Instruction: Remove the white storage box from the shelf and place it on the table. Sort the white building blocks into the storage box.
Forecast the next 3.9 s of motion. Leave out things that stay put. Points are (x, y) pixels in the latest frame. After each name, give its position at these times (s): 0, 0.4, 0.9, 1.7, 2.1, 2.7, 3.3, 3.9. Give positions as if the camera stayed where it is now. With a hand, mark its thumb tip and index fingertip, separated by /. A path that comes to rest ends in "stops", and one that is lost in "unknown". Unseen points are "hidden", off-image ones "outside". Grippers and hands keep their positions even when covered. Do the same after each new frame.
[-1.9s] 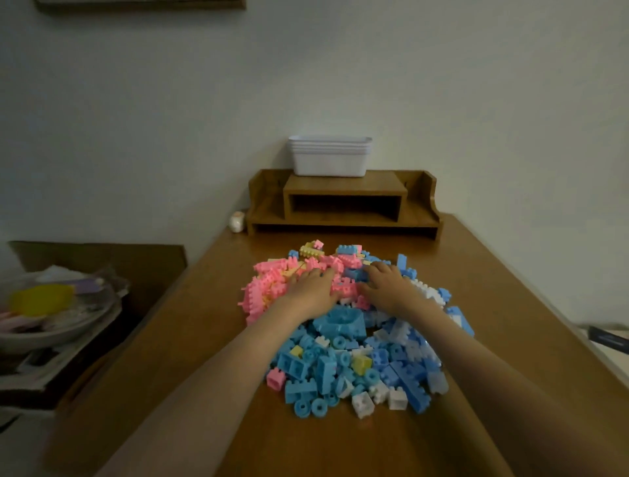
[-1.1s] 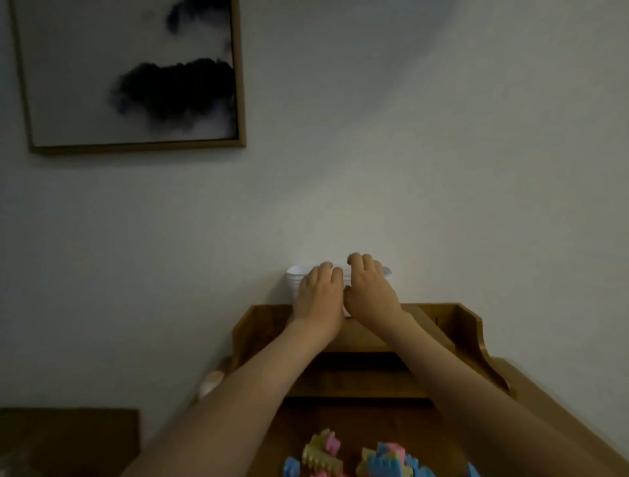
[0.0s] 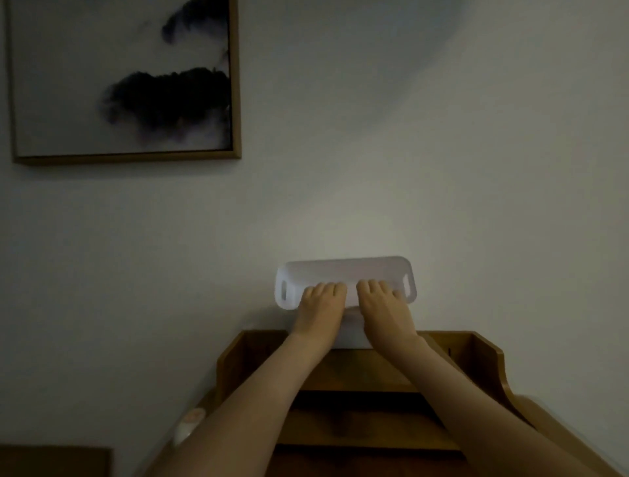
white plastic storage box: (345, 284) (352, 297) outside hidden hidden hidden hidden hidden
left hand: (335, 305)/(340, 298) (333, 346)/(348, 327) outside outside outside outside outside outside
right hand: (372, 305)/(360, 291) (381, 334)/(373, 334) outside outside outside outside outside outside

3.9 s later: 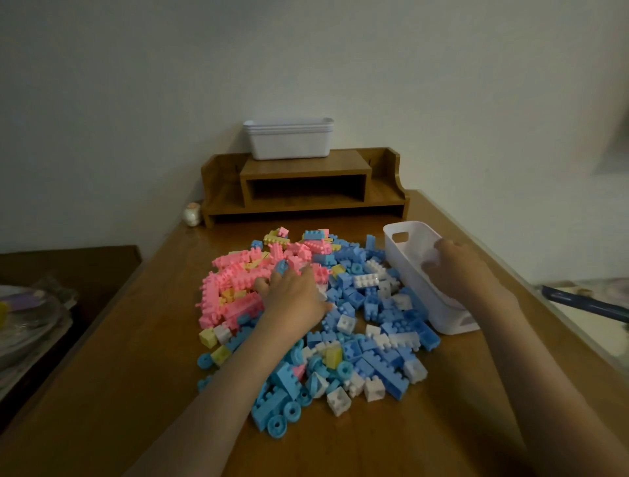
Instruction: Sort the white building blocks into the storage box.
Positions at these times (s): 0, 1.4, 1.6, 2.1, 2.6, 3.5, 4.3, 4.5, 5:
small bunch of white blocks: (431, 259) (443, 294) (443, 294) (443, 294) (443, 294) (443, 294) (443, 294) hidden hidden
handful of white blocks: hidden (340, 298) (344, 297) (335, 287) (330, 289) (332, 280) (363, 245) (412, 239) (394, 245)
left hand: (330, 299)/(309, 267) (302, 279)/(320, 278) (306, 288)/(315, 284) (310, 308)/(300, 305) (302, 262)/(300, 275) (324, 254)/(315, 248) (324, 252)/(329, 245) (337, 276)/(337, 262) (334, 306)/(327, 305)
right hand: (431, 260)/(439, 244) (325, 311)/(326, 295) (339, 306)/(327, 295) (326, 292)/(321, 285) (319, 290)/(318, 283) (323, 256)/(308, 257) (353, 246)/(351, 225) (410, 242)/(412, 227) (379, 245)/(384, 218)

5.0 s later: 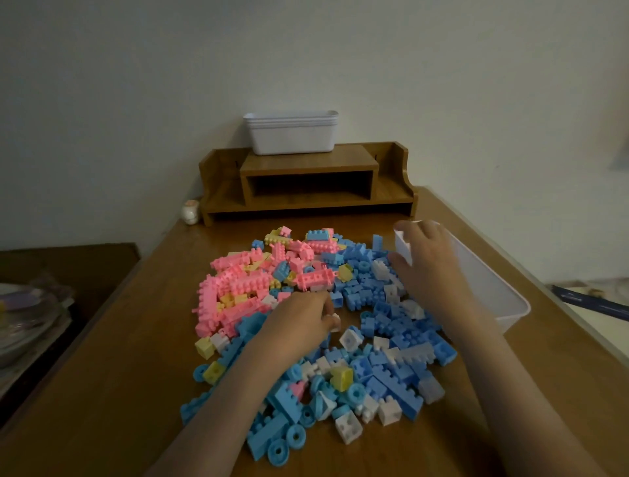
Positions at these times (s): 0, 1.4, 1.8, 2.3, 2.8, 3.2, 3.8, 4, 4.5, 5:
handful of white blocks: hidden hidden (284, 307) (272, 274) (276, 260) (290, 276) (288, 278) (276, 283) (263, 288) (260, 284)
left hand: (340, 314)/(332, 312) (274, 298)/(277, 302) (283, 308)/(287, 296) (277, 272)/(271, 260) (280, 265)/(292, 249) (302, 261)/(304, 258) (291, 257)/(305, 260) (261, 254)/(283, 257) (235, 270)/(261, 262) (264, 258)/(274, 249)
right hand: (389, 248)/(395, 219) (330, 293)/(327, 304) (314, 304)/(306, 294) (310, 319)/(283, 308) (306, 315)/(304, 306) (322, 266)/(328, 273) (297, 290)/(302, 261) (287, 320)/(302, 289) (291, 323)/(287, 311) (277, 353)/(265, 337)

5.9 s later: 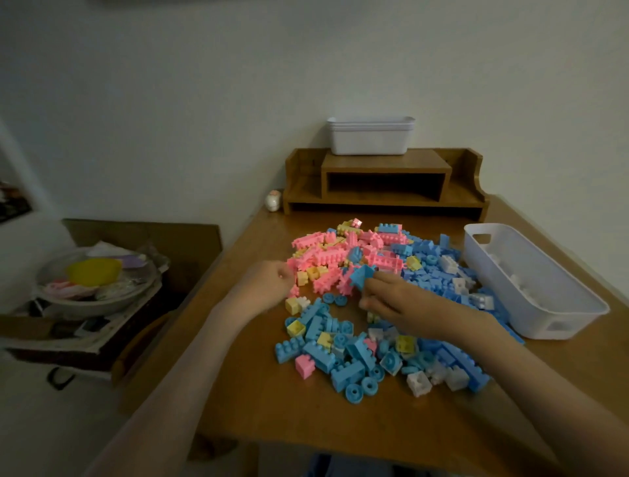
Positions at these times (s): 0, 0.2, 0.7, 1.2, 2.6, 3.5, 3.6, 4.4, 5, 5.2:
handful of white blocks: hidden hidden hidden (299, 279) (349, 274) (394, 251) (395, 252) (421, 263) (472, 274) (488, 277)
left hand: (292, 270)/(297, 281) (312, 297)/(313, 292) (299, 298)/(303, 294) (314, 288)/(307, 295) (357, 252)/(359, 257) (371, 227)/(391, 220) (376, 229)/(391, 219) (412, 236)/(406, 247) (437, 286)/(426, 254) (443, 306)/(436, 274)
right hand: (357, 299)/(364, 307) (375, 320)/(358, 318) (372, 334)/(345, 330) (398, 281)/(386, 271) (387, 259)/(389, 251) (416, 237)/(394, 231) (410, 239)/(390, 233) (412, 231)/(398, 240) (498, 253)/(507, 269) (487, 244)/(499, 241)

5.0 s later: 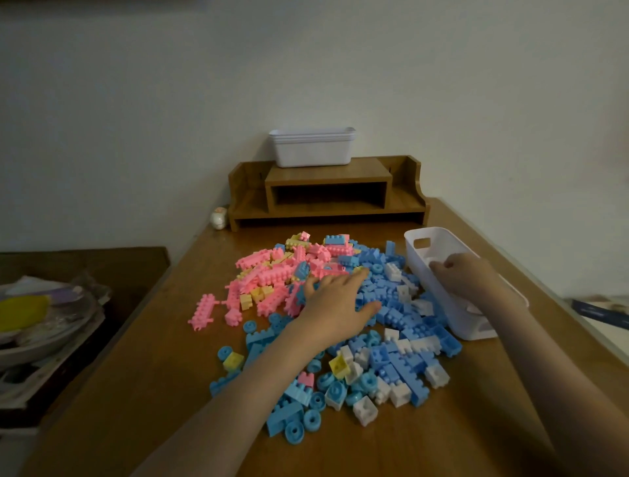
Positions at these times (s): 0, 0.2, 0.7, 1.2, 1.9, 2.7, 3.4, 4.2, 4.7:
handful of white blocks: (407, 283) (423, 285) (462, 289) stops
small bunch of white blocks: hidden hidden hidden hidden (330, 271) (331, 284) (332, 296) (327, 326) (335, 337)
handful of white blocks: hidden hidden hidden hidden hidden hidden hidden (379, 308) (376, 291)
left hand: (379, 297)/(369, 264) (385, 317)/(379, 284) (345, 315)/(339, 296) (339, 287)/(339, 283) (339, 269)/(333, 253) (335, 290)/(349, 275) (342, 291)/(332, 284) (341, 336)/(363, 344) (351, 355)/(352, 343)
right hand: (436, 258)/(446, 272) (424, 250)/(436, 245) (381, 287)/(381, 268) (383, 280)/(376, 272) (361, 284)/(337, 280) (351, 283)/(362, 294) (357, 303)/(354, 293) (353, 326)/(360, 318) (346, 294)/(359, 290)

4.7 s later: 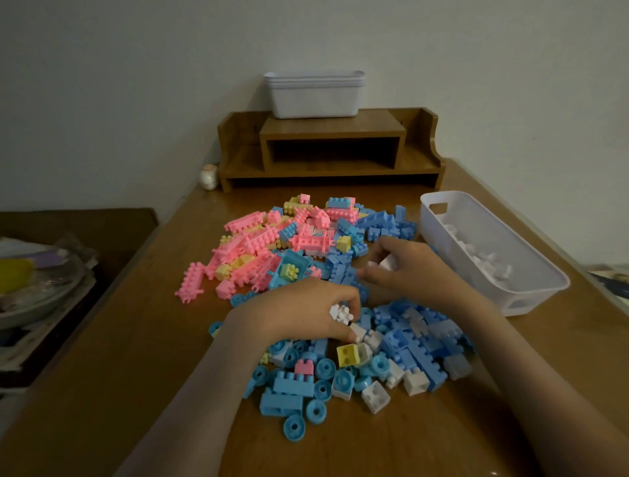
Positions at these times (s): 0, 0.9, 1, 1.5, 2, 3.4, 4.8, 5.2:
small bunch of white blocks: (341, 314) (330, 284) (325, 277) (322, 257) (406, 229) hidden hidden hidden
handful of white blocks: (388, 264) (366, 303) (365, 303) (371, 254) (472, 221) hidden hidden hidden
few white blocks: hidden hidden hidden hidden hidden (401, 316) (412, 234) hidden
left hand: (359, 334)/(359, 320) (344, 285)/(343, 291) (342, 276)/(338, 281) (345, 256)/(345, 263) (412, 225)/(411, 230) (420, 330)/(399, 315) (411, 233)/(417, 218) (472, 236)/(474, 233)
right hand: (353, 266)/(368, 261) (357, 333)/(348, 296) (351, 326)/(347, 297) (348, 260)/(357, 256) (456, 225)/(467, 206) (429, 360)/(408, 315) (469, 231)/(472, 216) (485, 256)/(467, 227)

